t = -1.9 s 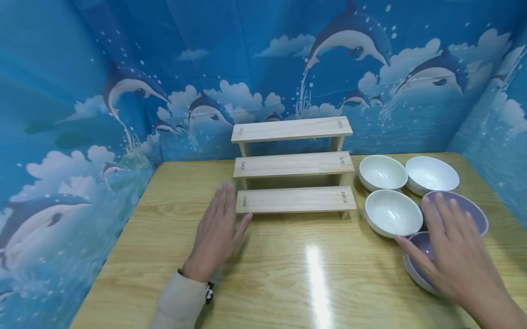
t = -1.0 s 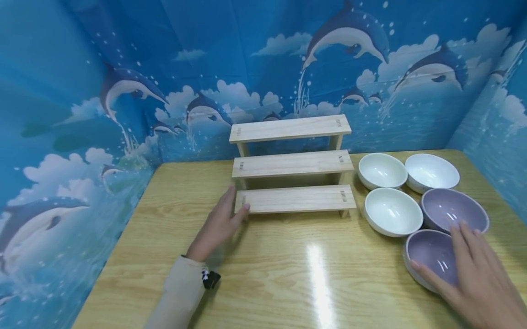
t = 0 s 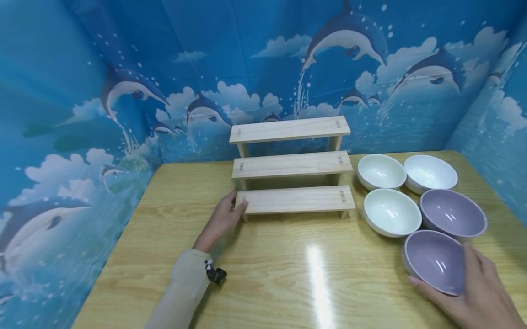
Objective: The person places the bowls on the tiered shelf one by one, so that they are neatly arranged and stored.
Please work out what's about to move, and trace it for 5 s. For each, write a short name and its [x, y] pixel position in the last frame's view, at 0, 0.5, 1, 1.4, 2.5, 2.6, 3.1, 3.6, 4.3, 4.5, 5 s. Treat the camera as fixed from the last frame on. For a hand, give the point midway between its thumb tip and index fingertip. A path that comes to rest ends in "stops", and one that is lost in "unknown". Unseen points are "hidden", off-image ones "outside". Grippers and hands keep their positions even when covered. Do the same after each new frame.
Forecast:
small purple bowl: [436, 262] [436, 262] [437, 264] [437, 266] [406, 255] [400, 252] [361, 235] [333, 220] [296, 199] [286, 193] [265, 179]
right hand: [439, 259] [442, 258] [442, 260] [441, 262] [405, 252] [399, 250] [359, 235] [331, 219] [296, 199] [286, 192] [267, 178]

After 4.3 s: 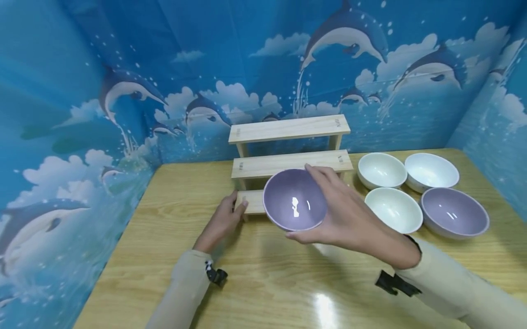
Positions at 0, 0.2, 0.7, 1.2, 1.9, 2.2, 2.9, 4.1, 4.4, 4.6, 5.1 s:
small purple bowl: [295, 200] [284, 193] [263, 179] [255, 170] [249, 146] [250, 138] [253, 127] [251, 120] stops
right hand: [295, 199] [285, 193] [266, 178] [259, 169] [253, 146] [253, 137] [256, 127] [253, 116] [254, 114] stops

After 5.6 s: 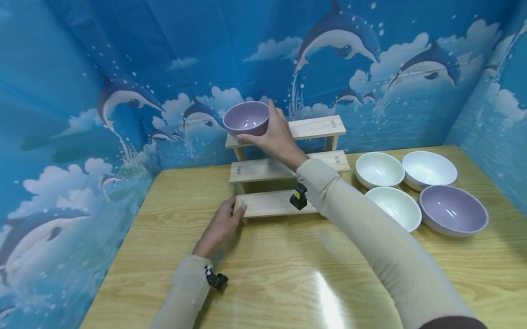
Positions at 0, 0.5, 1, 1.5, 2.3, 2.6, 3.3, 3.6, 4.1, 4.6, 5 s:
right hand: [253, 116] [257, 119] [263, 123] [287, 138] [339, 155] [362, 160] [413, 168] [433, 176] [461, 192] [466, 204] [454, 214]

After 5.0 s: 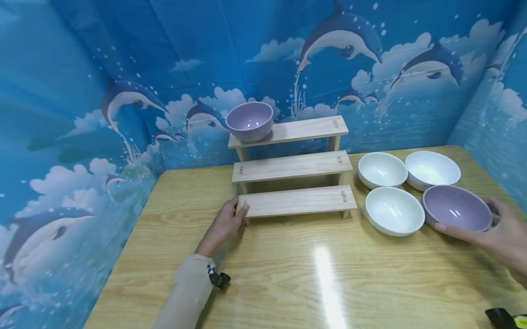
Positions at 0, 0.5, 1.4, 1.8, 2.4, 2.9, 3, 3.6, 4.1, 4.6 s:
large purple bowl: [457, 210] [456, 210] [459, 211] [466, 208] [469, 198] [449, 181] [444, 177] [418, 161] [394, 152] [375, 143]
right hand: [457, 214] [452, 213] [465, 213] [474, 211] [477, 198] [455, 183] [449, 179] [422, 163] [400, 152] [379, 142]

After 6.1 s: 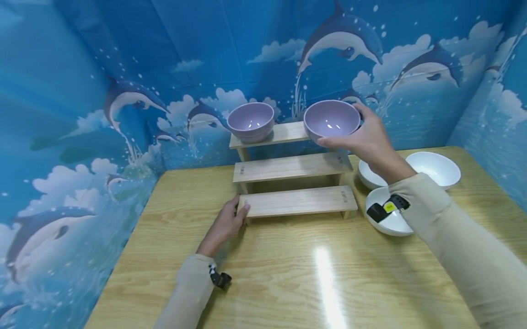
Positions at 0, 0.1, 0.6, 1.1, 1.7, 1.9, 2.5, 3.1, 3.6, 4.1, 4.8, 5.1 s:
large purple bowl: [331, 122] [330, 120] [326, 116] [324, 114] stops
right hand: [333, 120] [331, 119] [326, 115] [326, 110] [329, 106] [330, 106] [337, 110] [355, 126] [377, 147] [398, 172] [401, 196] [401, 201]

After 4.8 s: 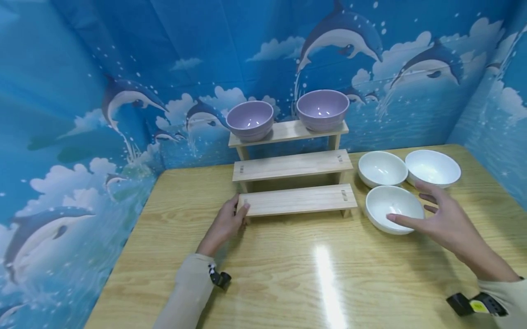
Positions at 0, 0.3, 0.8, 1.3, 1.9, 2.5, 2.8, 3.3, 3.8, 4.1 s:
pale greenish-white bowl: [394, 209] [394, 209] [393, 209] [391, 209] [394, 210] [399, 206] [398, 204] [388, 198] [361, 190] [341, 185]
right hand: [401, 194] [401, 200] [398, 207] [398, 209] [399, 212] [407, 207] [404, 203] [399, 197] [373, 190] [351, 185]

